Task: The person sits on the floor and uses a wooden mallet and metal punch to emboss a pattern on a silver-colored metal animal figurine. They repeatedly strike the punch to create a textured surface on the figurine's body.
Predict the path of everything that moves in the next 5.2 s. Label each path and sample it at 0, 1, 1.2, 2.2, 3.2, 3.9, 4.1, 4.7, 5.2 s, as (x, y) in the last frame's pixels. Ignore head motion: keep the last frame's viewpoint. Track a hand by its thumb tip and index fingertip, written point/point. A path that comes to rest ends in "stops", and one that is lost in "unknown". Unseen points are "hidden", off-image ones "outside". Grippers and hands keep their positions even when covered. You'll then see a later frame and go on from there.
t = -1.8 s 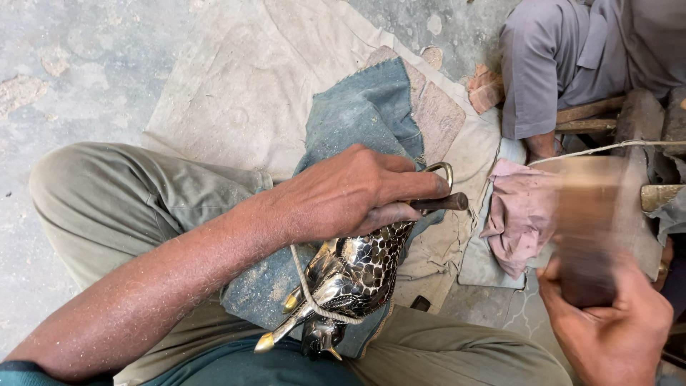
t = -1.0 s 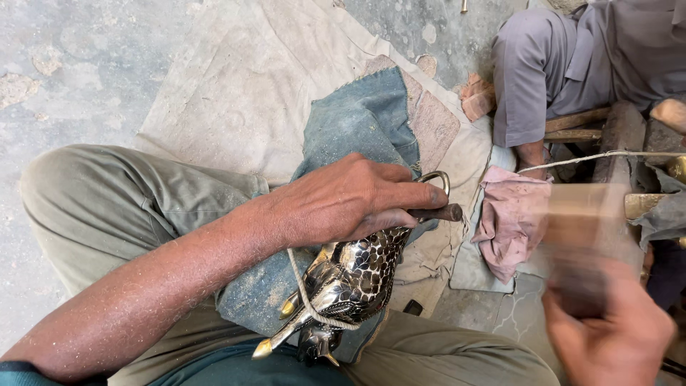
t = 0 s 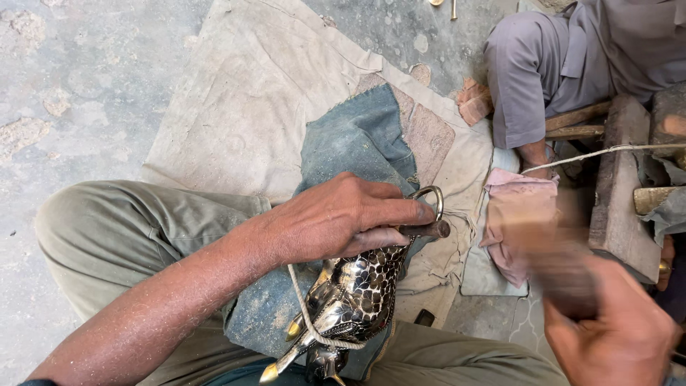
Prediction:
wooden mallet: (553, 259) (616, 262) (619, 273) (582, 255) (516, 258) (514, 232) (525, 238) outside outside
metal punch: (424, 229) (422, 229) (423, 228) (422, 228) (366, 215) (368, 211) (370, 211) (375, 208) (378, 207)
left hand: (410, 247)/(434, 216) (405, 245)/(433, 215) (407, 245)/(435, 213) (406, 245)/(433, 213) (375, 237)/(366, 203) (377, 231)/(366, 197) (377, 231)/(367, 200) (378, 234)/(369, 199) (379, 233)/(371, 196)
right hand: (544, 287)/(564, 251) (544, 285)/(565, 262) (555, 297)/(571, 259) (553, 283)/(568, 272) (582, 301)/(585, 244) (583, 277)/(587, 218) (600, 276)/(599, 213) (594, 270)/(621, 246) (605, 263)/(621, 270)

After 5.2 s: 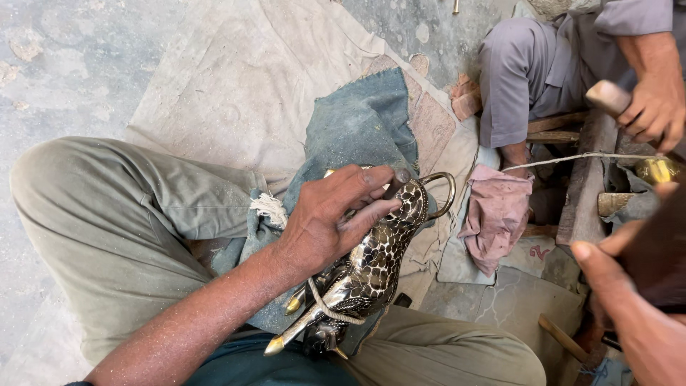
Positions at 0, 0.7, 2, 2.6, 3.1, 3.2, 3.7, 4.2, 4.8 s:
wooden mallet: (659, 252) (632, 292) (563, 240) (605, 201) (576, 207) (522, 229) (585, 218) (527, 236) (585, 214)
metal punch: (396, 184) (396, 187) (450, 199) (450, 198) (454, 205) (453, 204) (449, 206) (450, 211) (451, 211)
metal animal figurine: (368, 264) (366, 265) (384, 271) (385, 277) stops
left hand: (393, 210)/(391, 173) (396, 210)/(394, 173) (434, 222)/(452, 190) (438, 224)/(450, 186) (442, 228)/(456, 194) (441, 229)/(454, 195) (437, 229)/(449, 195) (437, 231)/(452, 196) (436, 230)/(455, 195)
right hand: (582, 251)/(594, 259) (599, 242)/(618, 256) (497, 289)/(521, 255) (561, 271)/(569, 248) (541, 276)/(560, 249) (547, 273)/(566, 244) (537, 279)/(551, 246) (536, 281)/(547, 255) (532, 274)/(548, 244)

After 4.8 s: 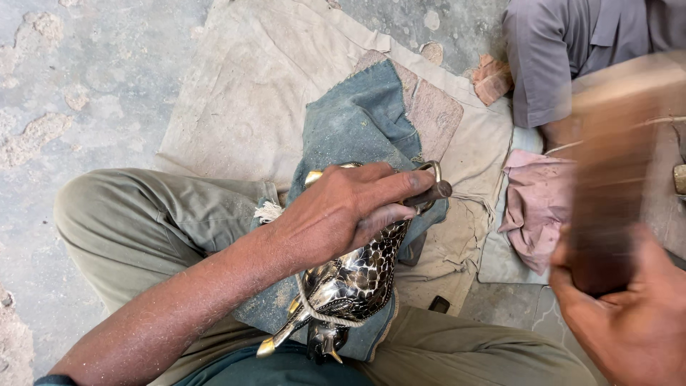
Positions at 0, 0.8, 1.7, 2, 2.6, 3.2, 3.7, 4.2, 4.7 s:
wooden mallet: (613, 182) (527, 216) (650, 236) (656, 283) (656, 258) (670, 264) (663, 263) (541, 250) (667, 307)
metal punch: (429, 194) (429, 196) (428, 207) (431, 199) (431, 198) (428, 200) (431, 204) (424, 210) (430, 206)
left hand: (413, 218)/(431, 176) (415, 220)/(435, 182) (411, 226)/(431, 194) (414, 220)/(435, 180) (413, 218)/(434, 179) (413, 222)/(434, 183) (414, 222)/(438, 188) stops
right hand: (552, 262)/(569, 224) (559, 262)/(571, 235) (565, 274)/(581, 251) (585, 280)/(601, 274) (578, 268)/(591, 252) (584, 281)/(609, 265) (592, 278)/(615, 264) (580, 295)/(598, 269) (604, 290)/(650, 272)

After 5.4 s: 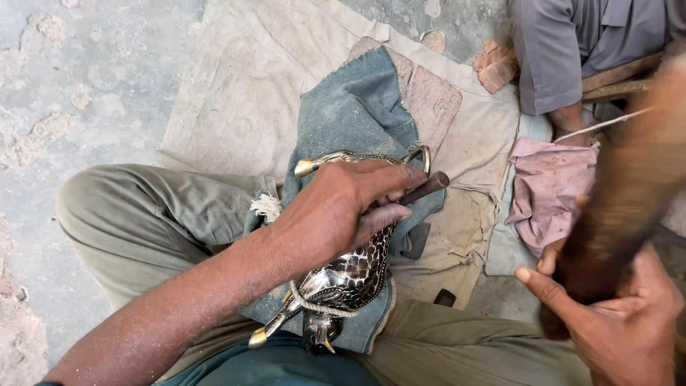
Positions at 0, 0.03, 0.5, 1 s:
wooden mallet: (622, 198) (615, 194) (534, 182) (485, 184)
right hand: (531, 270)/(574, 217) (529, 270)/(567, 222) (542, 252)/(544, 196) (521, 225)/(534, 168)

